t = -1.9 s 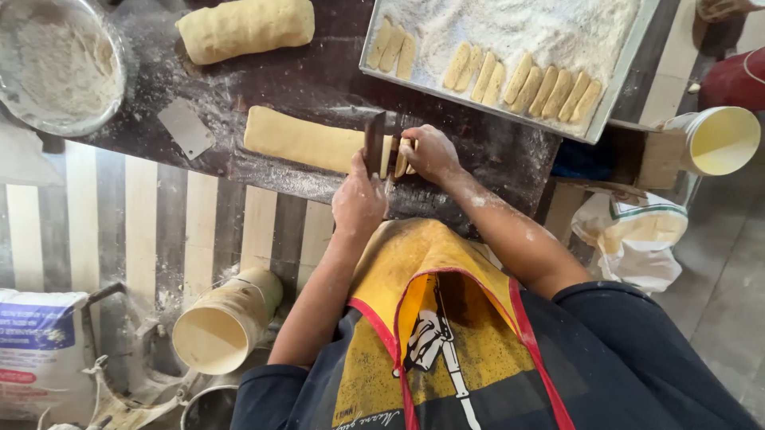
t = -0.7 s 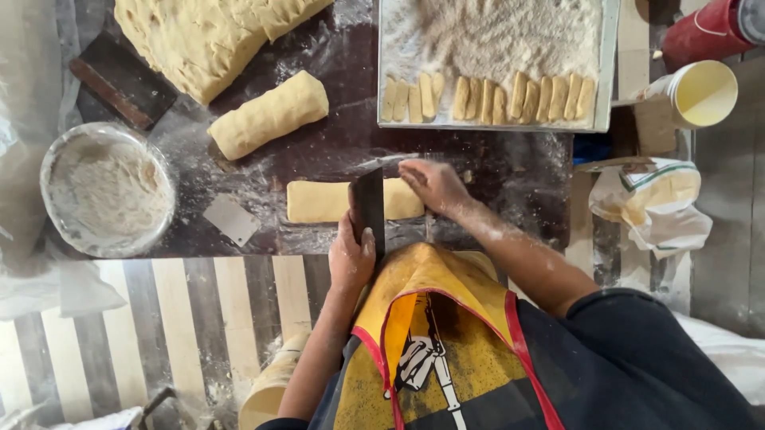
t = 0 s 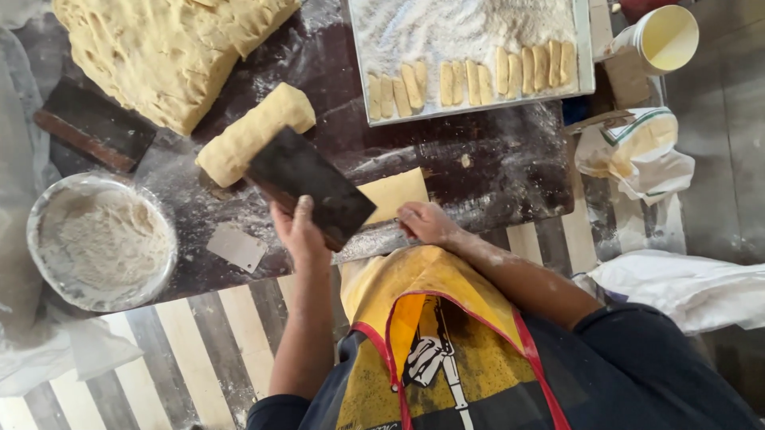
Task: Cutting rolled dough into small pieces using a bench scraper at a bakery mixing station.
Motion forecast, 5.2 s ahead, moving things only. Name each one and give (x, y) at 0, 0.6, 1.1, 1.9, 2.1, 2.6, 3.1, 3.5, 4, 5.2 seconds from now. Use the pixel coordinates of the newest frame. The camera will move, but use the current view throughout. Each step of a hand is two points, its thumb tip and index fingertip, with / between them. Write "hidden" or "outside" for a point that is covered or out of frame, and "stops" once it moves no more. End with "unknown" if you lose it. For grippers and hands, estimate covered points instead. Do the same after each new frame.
dark bench scraper with wooden handle: (311, 188) (376, 190) (383, 180) (369, 183) (373, 183) (378, 179) (369, 173) (364, 188) (371, 194) (345, 199)
flattened dough slab: (371, 201) (318, 200) stops
bunch of cut dough strips: hidden hidden (405, 164) (398, 183) (399, 187) (391, 181) (388, 187) (390, 185) (414, 102) (336, 65)
left hand: (310, 199)/(293, 187) (382, 219)/(361, 198) (393, 213)/(375, 192) (380, 213)/(359, 194) (383, 218)/(363, 198) (387, 214)/(367, 195) (377, 199)/(359, 182) (372, 217)/(353, 200) (374, 217)/(357, 198) (345, 216)/(327, 203)
right hand: (402, 208)/(403, 223) (409, 186)/(406, 170) (392, 179)/(391, 166) (394, 178)/(393, 172) (399, 177)/(397, 172) (382, 177)/(384, 166) (391, 174)/(388, 171) (402, 180)/(397, 172) (424, 100)/(420, 92) (401, 188)/(396, 170)

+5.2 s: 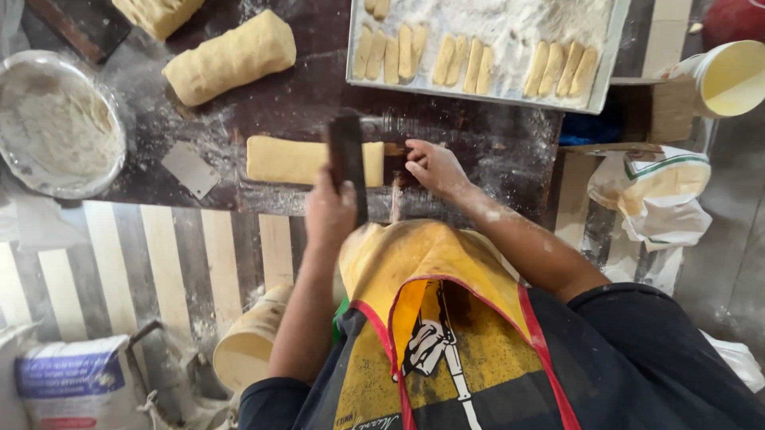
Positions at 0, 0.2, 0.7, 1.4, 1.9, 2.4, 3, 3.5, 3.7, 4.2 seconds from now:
dark bench scraper with wooden handle: (347, 161) (366, 156) (377, 137) (356, 151) (337, 171) (349, 176) (348, 175) (345, 120) (305, 121) (387, 159)
flattened dough slab: (311, 161) (311, 161) (311, 161) (311, 161) (311, 161) (311, 161) (311, 161) (409, 176) (387, 164) (320, 161)
bunch of cut dough strips: hidden (380, 163) (389, 157) (382, 154) (385, 153) (427, 138) hidden hidden hidden hidden
left hand: (343, 180)/(326, 161) (368, 189)/(353, 171) (376, 165)/(364, 151) (361, 186)/(345, 164) (344, 195)/(325, 178) (351, 195)/(333, 176) (348, 194)/(331, 176) (342, 137)/(326, 120) (311, 144)/(284, 118) (381, 192)/(370, 167)
right hand: (408, 162)/(408, 141) (387, 154)/(388, 138) (385, 148)/(388, 138) (386, 144)/(387, 138) (385, 155)/(385, 132) (427, 141)/(420, 121) (424, 76)/(427, 59) (411, 148)/(412, 164) (442, 158)/(439, 171) (406, 153)/(406, 137)

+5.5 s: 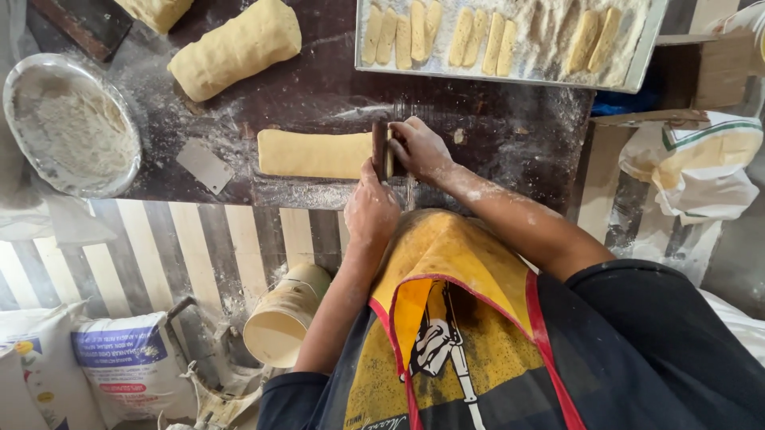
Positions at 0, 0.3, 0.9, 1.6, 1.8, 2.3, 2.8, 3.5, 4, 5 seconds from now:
dark bench scraper with wooden handle: (379, 149) (380, 115) (375, 143) (383, 111) (372, 134) (361, 160) (377, 155) (369, 147) (377, 143) (376, 148)
bunch of cut dough strips: (390, 155) (393, 157) (398, 159) (386, 160) (383, 160) (399, 160) outside outside stops
left hand: (381, 187)/(363, 159) (388, 150)/(374, 132) (380, 181)/(362, 155) (391, 147)/(372, 123) (375, 168)/(356, 146) (366, 189)/(347, 168) (373, 187)/(358, 162) (373, 183)/(354, 155) (379, 180)/(360, 155) (380, 184)/(362, 159)
right hand: (390, 141)/(391, 124) (394, 139)/(396, 132) (397, 139)/(400, 130) (389, 142)/(395, 128) (391, 137)/(390, 125) (409, 145)/(405, 132) outside (402, 147)/(400, 125) (387, 144)/(388, 127) (394, 141)/(395, 121)

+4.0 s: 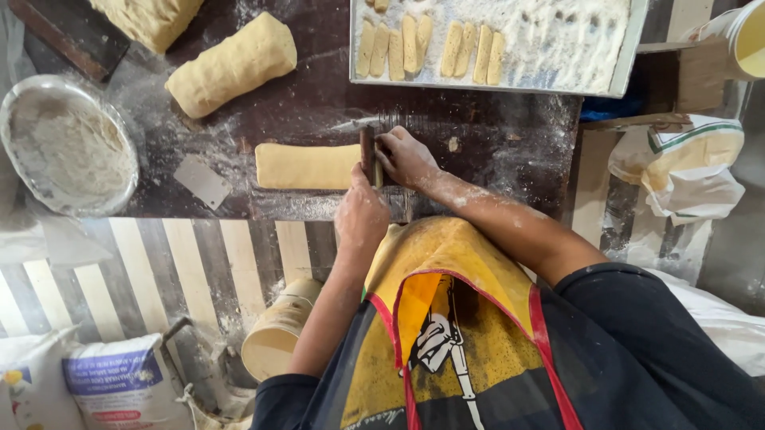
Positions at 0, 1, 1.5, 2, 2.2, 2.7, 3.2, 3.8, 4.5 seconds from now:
dark bench scraper with wooden handle: (368, 153) (368, 157) (370, 122) (356, 146) (354, 154) (370, 162) (374, 165) (364, 168) (371, 150)
bunch of cut dough strips: (379, 170) (387, 169) (389, 170) (390, 164) (394, 167) outside (464, 1) outside outside
left hand: (371, 189)/(352, 165) (372, 192)/(354, 168) (379, 153)/(361, 135) (360, 180)/(341, 159) (359, 184)/(340, 163) (371, 192)/(353, 166) (372, 196)/(358, 169) (364, 194)/(345, 171) (376, 187)/(357, 159)
right hand: (378, 154)/(379, 138) (385, 152)/(385, 132) (386, 154)/(389, 141) (399, 145)/(394, 134) (404, 155)/(399, 142) outside (467, 2)/outside (400, 127)/(399, 114) (382, 146)/(383, 129)

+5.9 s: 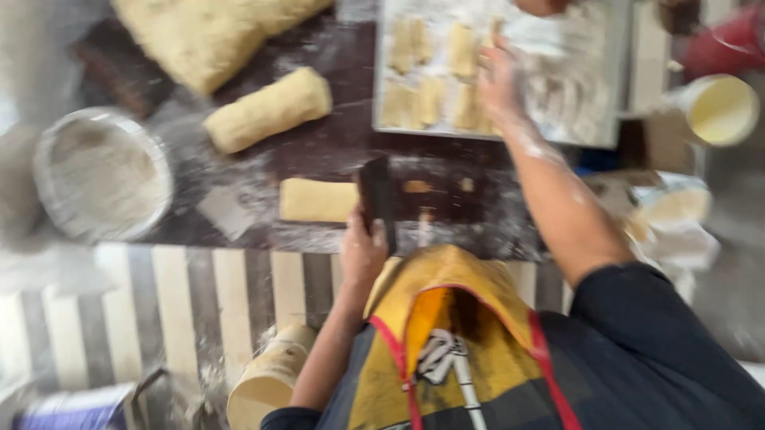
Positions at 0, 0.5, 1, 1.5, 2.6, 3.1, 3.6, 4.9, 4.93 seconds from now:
dark bench scraper with wooden handle: (377, 201) (127, 209) (91, 208) (33, 189) (225, 177) (299, 238) (375, 226) (516, 199) (525, 193)
bunch of cut dough strips: (494, 39) (500, 14) hidden hidden hidden hidden hidden hidden hidden
left hand: (378, 222)/(358, 202) (113, 214)/(105, 205) (93, 220)/(65, 213) (59, 201)/(29, 199) (229, 207)/(221, 196) (299, 249)/(288, 243) (369, 236)/(361, 227) (504, 209)/(515, 198) (512, 204)/(524, 194)
right hand: (482, 63)/(483, 47) (473, 172)/(468, 164) (482, 173)/(478, 165) (468, 168)/(463, 163) (455, 171)/(450, 166) (467, 174)/(463, 170) (465, 171)/(459, 167) (622, 241)/(613, 233) (624, 241)/(615, 234)

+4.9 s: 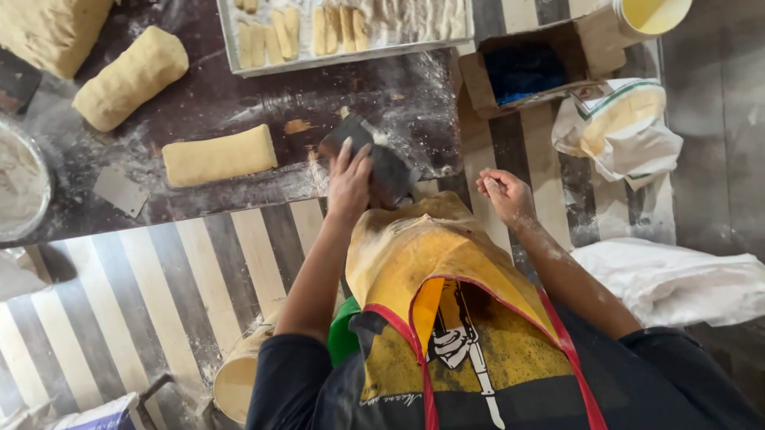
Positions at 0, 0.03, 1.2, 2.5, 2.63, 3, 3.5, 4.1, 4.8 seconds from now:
dark bench scraper with wooden handle: (371, 160) (379, 152) (235, 191) (207, 134) (201, 140) (220, 145) (221, 133) (209, 159) (210, 149)
bunch of cut dough strips: hidden hidden hidden (256, 158) (258, 161) (258, 162) (258, 156) (241, 48) (248, 17)
left hand: (362, 172)/(370, 159) (369, 165)/(378, 154) (239, 206)/(228, 201) (215, 163)/(198, 141) (208, 166)/(191, 145) (223, 173)/(207, 156) (226, 160)/(214, 145) (213, 180)/(192, 161) (215, 174)/(198, 158)
right hand: (487, 180)/(482, 175) (489, 180)/(483, 175) (329, 159)/(331, 148) (248, 133)/(257, 135) (246, 139)/(253, 141) (244, 146)/(249, 134) (245, 144)/(255, 140) (240, 45)/(241, 38) (247, 148)/(246, 133)

